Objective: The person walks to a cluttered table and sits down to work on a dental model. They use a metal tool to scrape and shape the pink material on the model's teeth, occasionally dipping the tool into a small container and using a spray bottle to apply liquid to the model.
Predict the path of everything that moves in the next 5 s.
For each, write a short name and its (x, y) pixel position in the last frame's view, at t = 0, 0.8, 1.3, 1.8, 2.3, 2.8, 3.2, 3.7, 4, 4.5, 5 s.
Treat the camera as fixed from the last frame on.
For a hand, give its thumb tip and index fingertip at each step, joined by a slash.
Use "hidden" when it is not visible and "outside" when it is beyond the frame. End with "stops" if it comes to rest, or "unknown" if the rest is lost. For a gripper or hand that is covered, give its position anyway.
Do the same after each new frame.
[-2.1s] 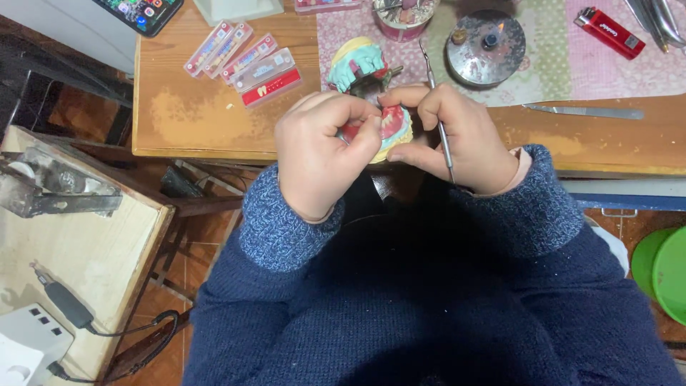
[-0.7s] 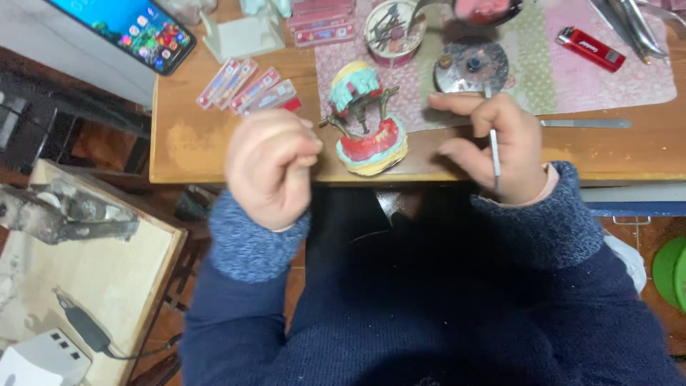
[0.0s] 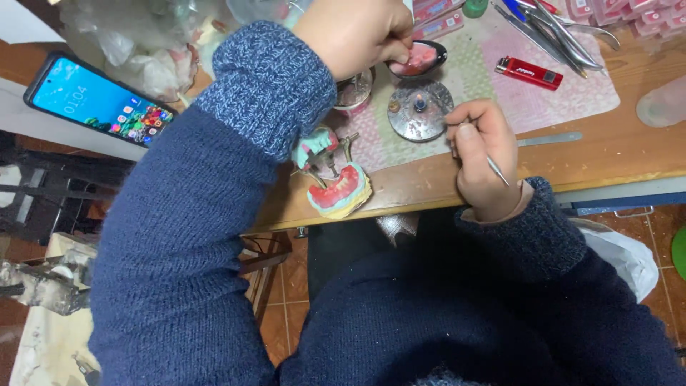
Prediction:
double-ended metal wax spatula: (480, 150) (472, 147) (478, 146) (398, 213) (392, 203) (377, 214) (365, 238) (356, 239) (358, 237) stops
left hand: (403, 56)/(398, 41) (302, 220)/(270, 197) (348, 225)/(326, 183) (344, 214)/(315, 184) stops
right hand: (463, 127)/(455, 118) (451, 128)/(450, 126) (457, 140)/(460, 123) (372, 196)/(370, 197) (360, 189)/(356, 196) (341, 199)/(335, 200) (349, 218)/(333, 214) (346, 225)/(328, 216) (348, 226)/(331, 217) (352, 224)/(333, 216) (348, 229)/(326, 219)

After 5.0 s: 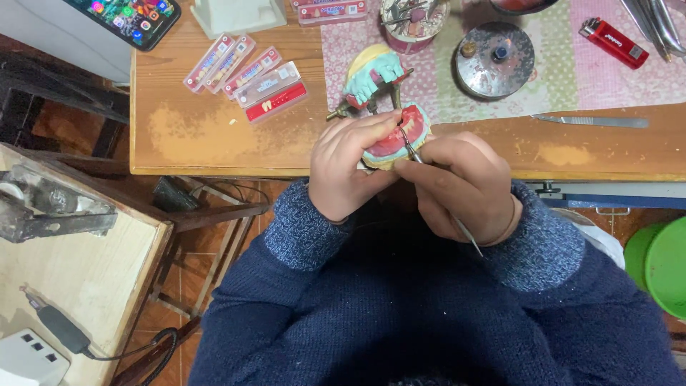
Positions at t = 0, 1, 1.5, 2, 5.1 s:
double-ended metal wax spatula: (441, 192) (446, 199) (544, 146) (594, 62) hidden
left hand: (401, 163)/(389, 124) (401, 166)/(391, 126) (409, 168)/(390, 122) (406, 162)/(392, 115) (391, 164)/(397, 110)
right hand: (419, 183)/(402, 166) (426, 172)/(417, 166) (523, 114)/(531, 108) (567, 53)/(569, 38) outside

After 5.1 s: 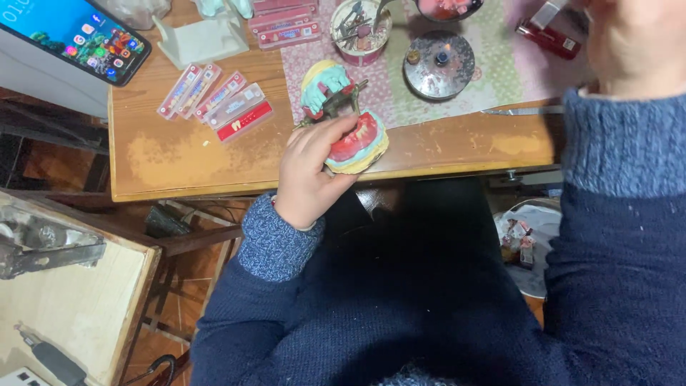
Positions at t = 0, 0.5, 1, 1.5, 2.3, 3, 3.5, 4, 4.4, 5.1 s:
dental model on hinged metal articulator: (341, 116) (297, 98) (227, 96) (298, 110) (330, 125) (326, 124) (328, 125) (324, 120) (332, 113) (342, 123)
double-ended metal wax spatula: hidden (527, 68) (495, 58) stops
translucent plastic bottle with nozzle: (670, 74) (670, 74) (670, 74) (670, 74) (596, 119) (371, 182) (368, 185) (434, 153) outside (616, 93)
flat steel scalpel: (525, 110) (525, 110) (525, 110) (525, 110) (525, 110) (525, 110) (525, 110) (525, 110) (525, 110) (528, 134)
left hand: (357, 167)/(351, 116) (337, 153)/(311, 104) (290, 146)/(239, 102) (332, 153)/(308, 108) (348, 158)/(343, 122) (342, 164)/(332, 121) (341, 163)/(336, 123) (348, 158)/(338, 113) (359, 149)/(349, 108) (363, 161)/(357, 120)
right hand: outside (520, 69)/(526, 67) (328, 218)/(299, 170) (566, 176)/(595, 134) (603, 142)/(594, 145) (374, 201)/(385, 154) (375, 199)/(387, 154) (426, 177)/(451, 126) outside (535, 143)/(526, 124)

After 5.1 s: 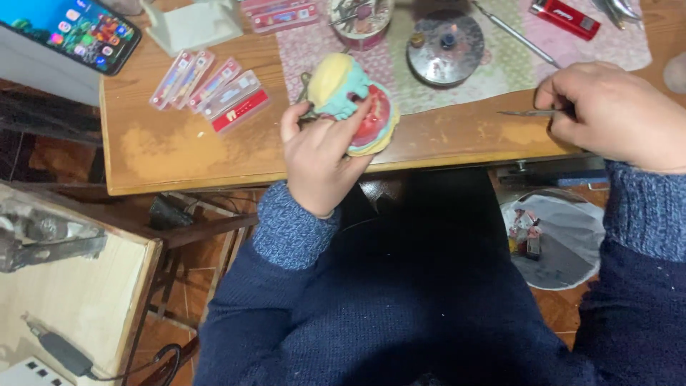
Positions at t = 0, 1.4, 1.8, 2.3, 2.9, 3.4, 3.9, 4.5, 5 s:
flat steel scalpel: (549, 113) (408, 124) (403, 129) (402, 130) (409, 126) (415, 122) (404, 122) (405, 130) (572, 116)
left hand: (374, 144)/(369, 99) (377, 143)/(379, 126) (377, 138)/(377, 120) (378, 137)/(375, 127) (378, 141)/(378, 126) (382, 142)/(376, 113) (382, 141)/(376, 118) (377, 146)/(376, 122) (374, 151)/(378, 105)
right hand: (555, 122)/(546, 102) (395, 138)/(438, 135) (394, 143)/(432, 139) (398, 142)/(429, 154) (395, 146)/(405, 165) (407, 133)/(423, 127) (392, 142)/(432, 128) (394, 141)/(415, 141) (574, 127)/(572, 119)

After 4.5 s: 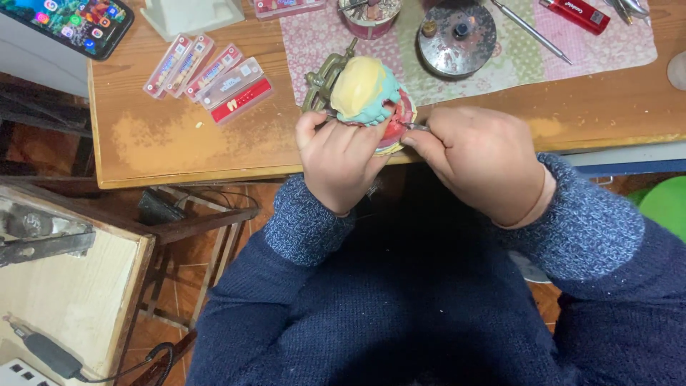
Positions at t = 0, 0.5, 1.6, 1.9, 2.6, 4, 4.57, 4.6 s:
dental model on hinged metal articulator: (371, 102) (370, 102) (331, 98) (329, 95) (349, 105) (365, 105) stops
double-ended metal wax spatula: (530, 30) (530, 30) (530, 30) (530, 30) (530, 30) (610, 6) (564, 12) (563, 12)
flat steel scalpel: (419, 127) (583, 114) (666, 327) (655, 282) (606, 69) (650, 104) stops
waste bin with white liner: (531, 263) (531, 263) (572, 254) (570, 243) (524, 230) stops
left hand: (385, 144)/(386, 119) (383, 149)/(389, 101) (346, 156)/(330, 95) (352, 157)/(333, 104) (363, 161)/(349, 104) (385, 160)/(379, 106) stops
right hand: (406, 138)/(426, 138) (584, 125)/(582, 117) (603, 265)/(614, 285) (596, 263)/(602, 254) (611, 75)/(602, 71) (637, 5)/(603, 7) (596, 5)/(563, 11) (596, 5)/(562, 11)

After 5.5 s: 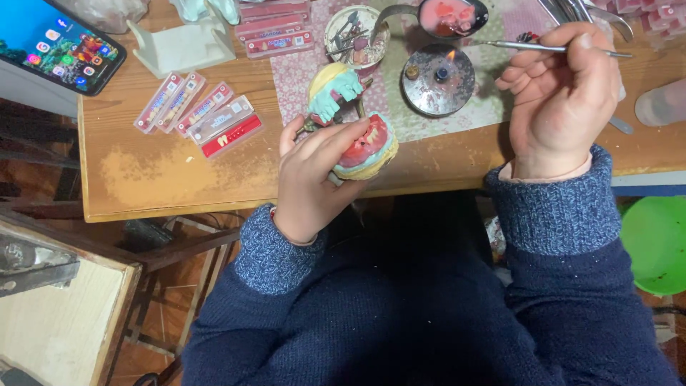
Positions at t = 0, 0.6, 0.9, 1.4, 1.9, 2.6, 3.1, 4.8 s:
double-ended metal wax spatula: (549, 48) (542, 36) (549, 44) (531, 66) (446, 146) (422, 193) (482, 169) (526, 107)
left hand: (366, 178)/(365, 122) (369, 178)/(365, 122) (368, 176)/(363, 122) (369, 176)/(365, 121) (361, 175)/(357, 124) (359, 178)/(356, 125) (361, 177)/(357, 126) (199, 156)/(192, 156)
right hand: (590, 43)/(556, 51) (588, 39)/(556, 47) (592, 42)/(559, 48) (564, 63)/(536, 70) (475, 143)/(449, 147) (423, 201)/(416, 197) (493, 188)/(471, 176) (556, 144)/(545, 154)

